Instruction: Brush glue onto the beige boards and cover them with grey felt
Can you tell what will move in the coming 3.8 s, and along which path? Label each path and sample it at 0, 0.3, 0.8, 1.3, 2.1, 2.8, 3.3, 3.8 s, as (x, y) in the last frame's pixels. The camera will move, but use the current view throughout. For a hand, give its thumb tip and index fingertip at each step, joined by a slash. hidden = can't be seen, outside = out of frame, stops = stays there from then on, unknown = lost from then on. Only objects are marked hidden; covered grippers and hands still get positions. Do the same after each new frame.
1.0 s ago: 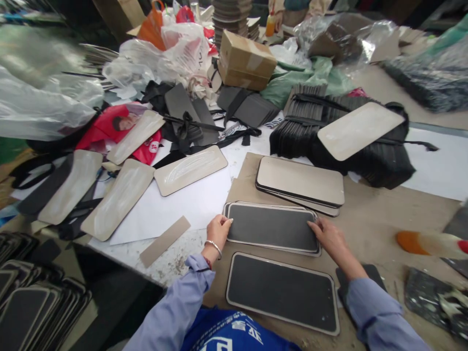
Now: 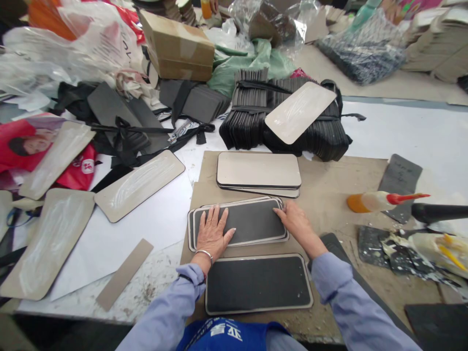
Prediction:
beige glue-coated board: (301, 111) (301, 111) (301, 111) (301, 111) (301, 111) (301, 111) (304, 116) (261, 220)
grey felt-covered board: (241, 222) (239, 223) (239, 223) (238, 221) (238, 208) stops
left hand: (231, 228)/(226, 210) (232, 229)/(227, 210) (228, 229)/(216, 208) (225, 228)/(215, 208) (206, 282)/(198, 271) (199, 231)/(194, 222) (213, 225)/(214, 216) unknown
right hand: (279, 207)/(284, 211) (249, 218)/(251, 201) (244, 220)/(244, 202) (282, 204)/(281, 196) (316, 284)/(313, 277) (302, 167)/(300, 165) (291, 155)/(293, 158) (241, 262)/(242, 262)

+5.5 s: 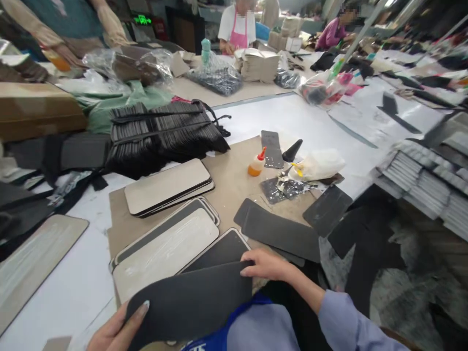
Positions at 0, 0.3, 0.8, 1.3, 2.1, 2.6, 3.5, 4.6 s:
beige glue-coated board: (167, 253) (167, 253) (167, 253) (167, 253) (167, 253) (167, 253) (168, 249) (160, 237)
grey felt sheet: (190, 302) (203, 300) (177, 249) (185, 246) (181, 248) (178, 251) (181, 248) (178, 235)
left hand: (146, 303)/(153, 292) (135, 319)/(149, 302) (116, 283)/(110, 301) (124, 278)/(122, 289) (125, 279)/(118, 288) (126, 284)/(120, 290) (125, 282)/(123, 293) (121, 265)/(123, 275)
right hand: (243, 272)/(244, 269) (237, 262)/(244, 265) (201, 219)/(210, 220) (201, 218)/(211, 218) (204, 216)/(210, 217) (203, 216)/(209, 215) (218, 222)/(225, 228) (208, 214)/(216, 218)

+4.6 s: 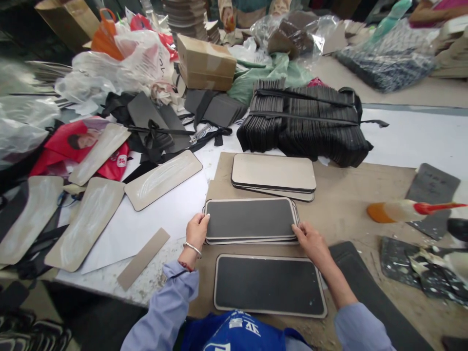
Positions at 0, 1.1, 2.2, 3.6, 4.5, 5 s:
beige glue-coated board: (249, 219) (246, 221) (245, 230) (252, 222) (249, 223) (248, 223)
grey felt sheet: (249, 219) (247, 221) (247, 229) (253, 222) stops
left hand: (209, 216)/(207, 223) (213, 220)/(213, 214) (205, 220)/(206, 226) stops
right hand: (294, 226)/(299, 236) (287, 220)/(292, 222) (288, 218)/(290, 226) (289, 208)/(295, 219) (287, 213)/(290, 215) (285, 210)/(291, 215)

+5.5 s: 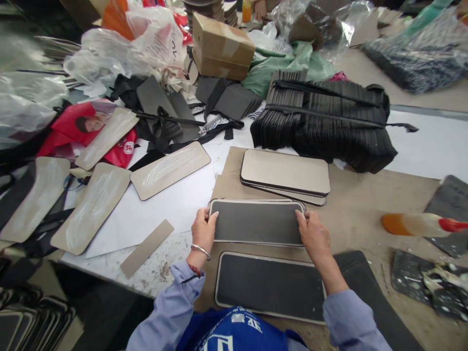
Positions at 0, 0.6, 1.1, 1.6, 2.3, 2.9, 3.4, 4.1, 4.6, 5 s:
beige glue-coated board: (257, 222) (256, 222) (255, 221) (254, 222) (254, 221) (255, 222) (255, 221) (254, 221) (254, 224) (262, 280)
grey felt sheet: (257, 222) (256, 222) (255, 221) (254, 222) (254, 221) (255, 222) (255, 221) (254, 221) (254, 224) (262, 280)
left hand: (216, 213)/(212, 214) (238, 227)/(238, 216) (277, 245)/(278, 224) unknown
right hand: (298, 214)/(302, 217) (302, 221)/(306, 210) (309, 221)/(304, 218) (303, 217)/(304, 221) (303, 218)/(304, 221) (302, 218)/(304, 223) (303, 218)/(303, 220) (302, 224)/(302, 221) (302, 221)/(303, 229) (318, 280)/(318, 290)

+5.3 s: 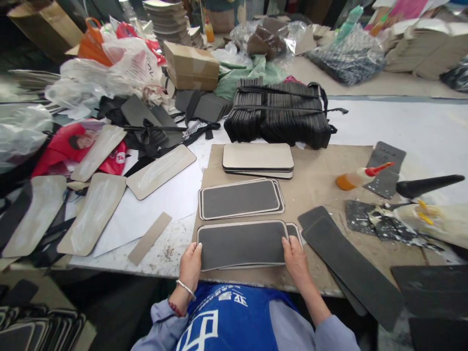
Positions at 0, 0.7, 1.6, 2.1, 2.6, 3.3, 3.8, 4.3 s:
beige glue-coated board: (243, 245) (189, 242) (157, 228) (159, 227) (161, 225) (157, 223) (154, 221) (154, 220)
grey felt sheet: (243, 245) (189, 242) (157, 228) (159, 227) (161, 225) (157, 223) (154, 221) (154, 220)
left hand: (203, 243)/(204, 248) (139, 257)/(145, 263) (117, 249)/(119, 254) (118, 249)/(122, 253) (119, 248)/(125, 251) (115, 242)/(118, 250) (116, 238)/(107, 249) (117, 242)/(112, 245)
right hand: (284, 237)/(287, 247) (221, 226)/(226, 231) (185, 200)/(193, 205) (186, 199)/(193, 205) (186, 198)/(195, 204) (183, 199)/(194, 203) (182, 200)/(193, 202) unknown

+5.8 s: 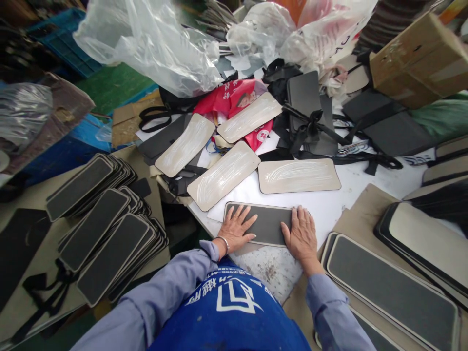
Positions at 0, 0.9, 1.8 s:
left hand: (253, 236)/(256, 217) (237, 213)/(238, 203) (243, 209)/(239, 204)
right hand: (284, 225)/(295, 209) (303, 217)/(306, 217) (303, 217)/(306, 217)

